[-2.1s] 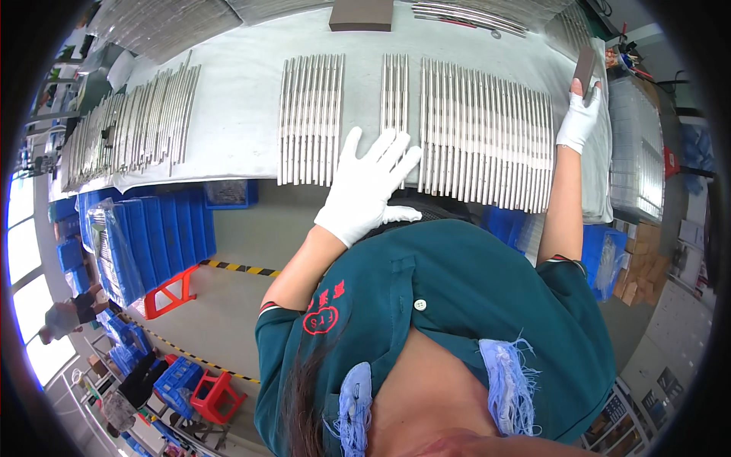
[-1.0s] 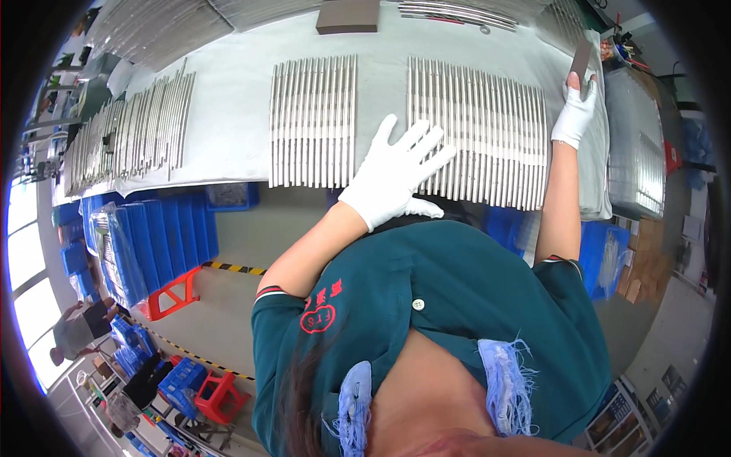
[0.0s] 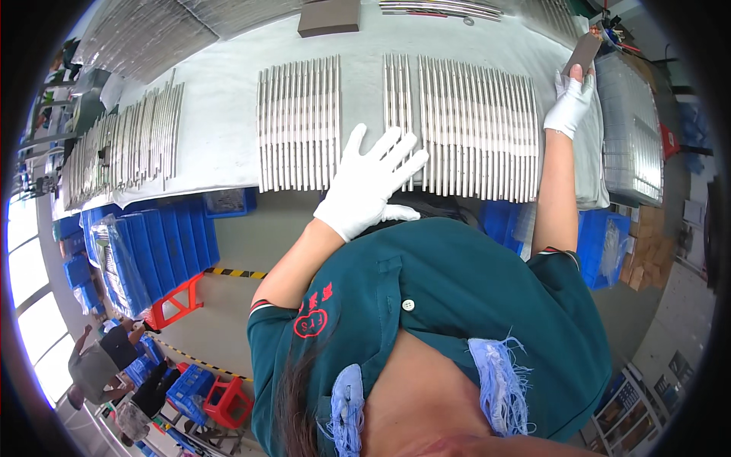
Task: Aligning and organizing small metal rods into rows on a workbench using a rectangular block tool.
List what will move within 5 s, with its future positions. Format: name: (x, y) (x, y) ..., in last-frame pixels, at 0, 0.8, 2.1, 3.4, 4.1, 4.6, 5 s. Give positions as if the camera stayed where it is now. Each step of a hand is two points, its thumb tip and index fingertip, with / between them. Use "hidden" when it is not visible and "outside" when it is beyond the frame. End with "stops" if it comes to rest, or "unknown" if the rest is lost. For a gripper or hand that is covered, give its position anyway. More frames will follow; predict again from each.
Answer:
brown rectangular sanding block: (583, 55) (579, 53) (578, 53) (579, 53) (579, 53) (572, 51) (518, 48)
small bunch of metal rods: (399, 120) (352, 120) (352, 120) hidden hidden hidden hidden
small bunch of metal rods: (437, 123) (434, 123) (398, 122) (350, 120) (350, 120) (350, 120) hidden
left hand: (415, 219)/(422, 152) (441, 215)/(461, 152) (402, 212)/(409, 152) (424, 213)/(445, 159) (420, 211)/(438, 159) (420, 212)/(437, 157) (394, 208)/(393, 148)
right hand: (575, 65)/(587, 67) (572, 63)/(583, 65) (572, 63)/(584, 65) (573, 64)/(584, 65) (573, 63)/(583, 65) (560, 60)/(583, 62) (510, 69)/(541, 40)

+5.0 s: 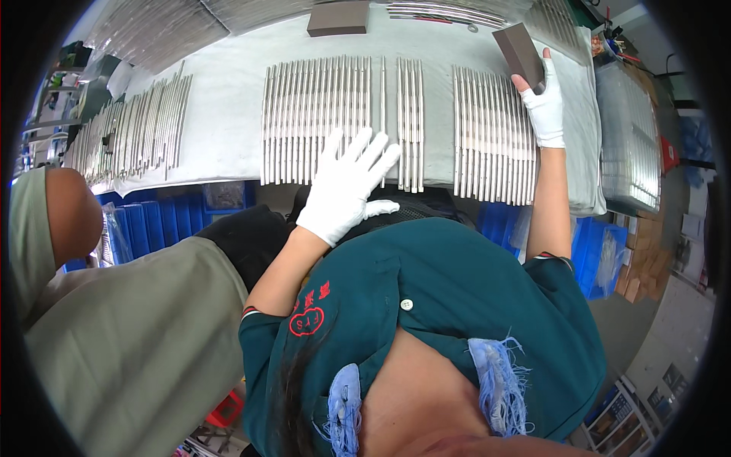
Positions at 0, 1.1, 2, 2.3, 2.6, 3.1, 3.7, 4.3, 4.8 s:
brown rectangular sanding block: (520, 56) (498, 75) (440, 89) (432, 95) (430, 95) (407, 97) (420, 94) (566, 74) hidden
left hand: (391, 208)/(393, 148) (404, 197)/(407, 146) (404, 204)/(411, 166) (411, 201)/(410, 162) (413, 202)/(409, 164) (413, 201)/(409, 164) (416, 202)/(409, 166) (403, 207)/(401, 155) (415, 217)/(423, 156)
right hand: (510, 76)/(542, 49) (504, 89)/(525, 58) (457, 105)/(450, 65) (446, 112)/(428, 76) (440, 112)/(425, 77) (436, 114)/(426, 76) (436, 110)/(420, 74) (562, 84)/(588, 78) unknown

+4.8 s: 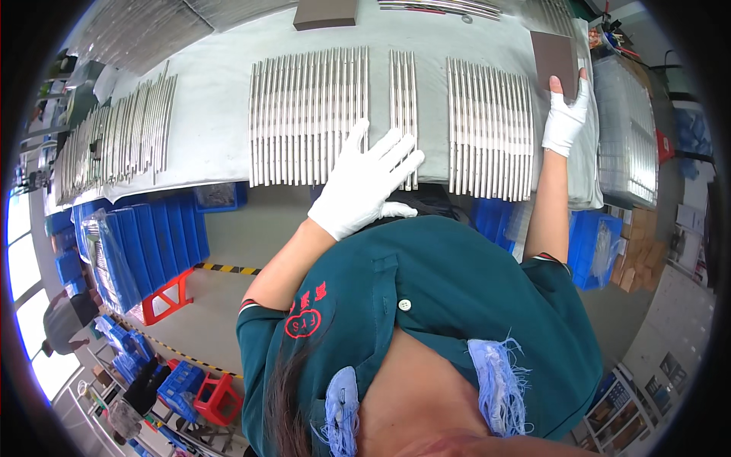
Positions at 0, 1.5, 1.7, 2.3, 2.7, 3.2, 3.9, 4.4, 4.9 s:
small bunch of metal rods: (404, 118) (379, 113) (377, 113) (377, 113) (377, 113) hidden hidden hidden hidden
left hand: (409, 214)/(417, 152) (408, 195)/(404, 132) (426, 201)/(442, 150) (414, 195)/(423, 144) (405, 196)/(408, 143) (399, 190)/(411, 148) (406, 192)/(423, 151) (419, 190)/(438, 147) (424, 187)/(445, 144)

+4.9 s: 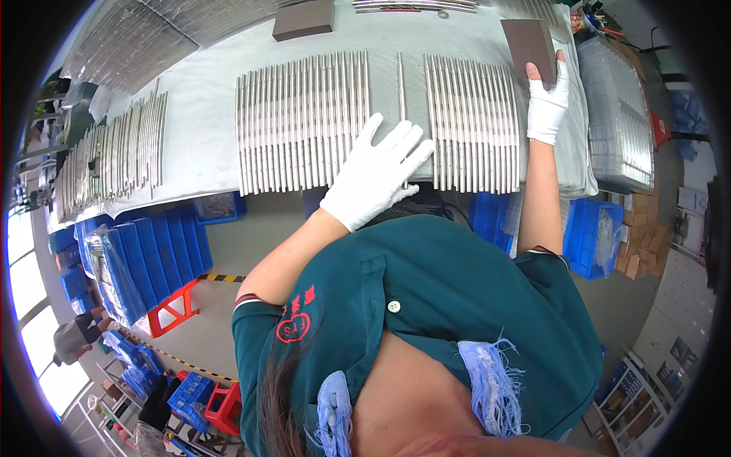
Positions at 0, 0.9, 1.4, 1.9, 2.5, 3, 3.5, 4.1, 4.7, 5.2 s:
brown rectangular sanding block: (529, 50) (428, 80) (397, 81) (394, 81) (541, 44) (534, 42) (533, 40) (530, 41) (528, 42) (489, 95)
thin metal rod: (403, 119) (397, 123) (391, 123) (389, 122) (381, 117) (375, 113) (373, 112) hidden hidden hidden
thin metal rod: hidden hidden hidden hidden hidden hidden hidden (409, 120) (407, 120) (394, 119)
left hand: (412, 187)/(429, 142) (416, 191)/(409, 166) (411, 192)/(405, 160) (410, 187)/(398, 158) (394, 195)/(395, 144) (396, 188)/(380, 143) (437, 208)/(458, 148) (403, 208)/(411, 148) (409, 196)/(407, 133) (452, 198)/(444, 122)
right hand: (527, 63)/(556, 52) (444, 88)/(424, 54) (417, 95)/(402, 58) (415, 94)/(396, 57) (537, 55)/(565, 46) (531, 53)/(557, 43) (530, 54)/(556, 43) (529, 54)/(554, 42) (526, 56)/(550, 42) (503, 110)/(494, 78)

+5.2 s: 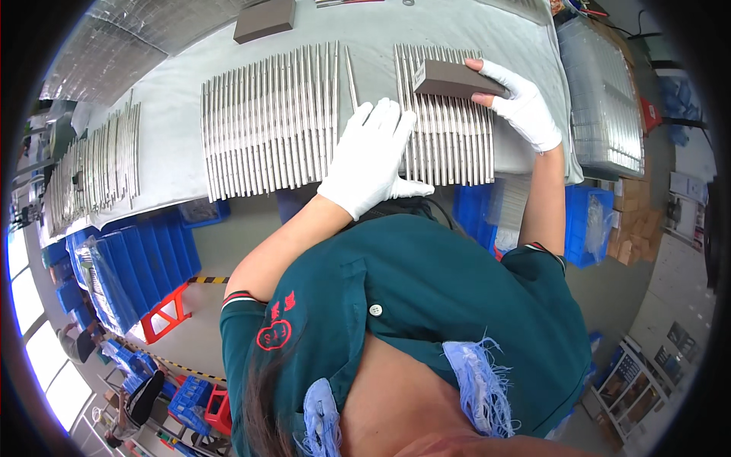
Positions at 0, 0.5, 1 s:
brown rectangular sanding block: (459, 81) (427, 81) (526, 24)
right hand: (475, 97)/(464, 63) (449, 97)/(429, 65) (521, 35)/(551, 20)

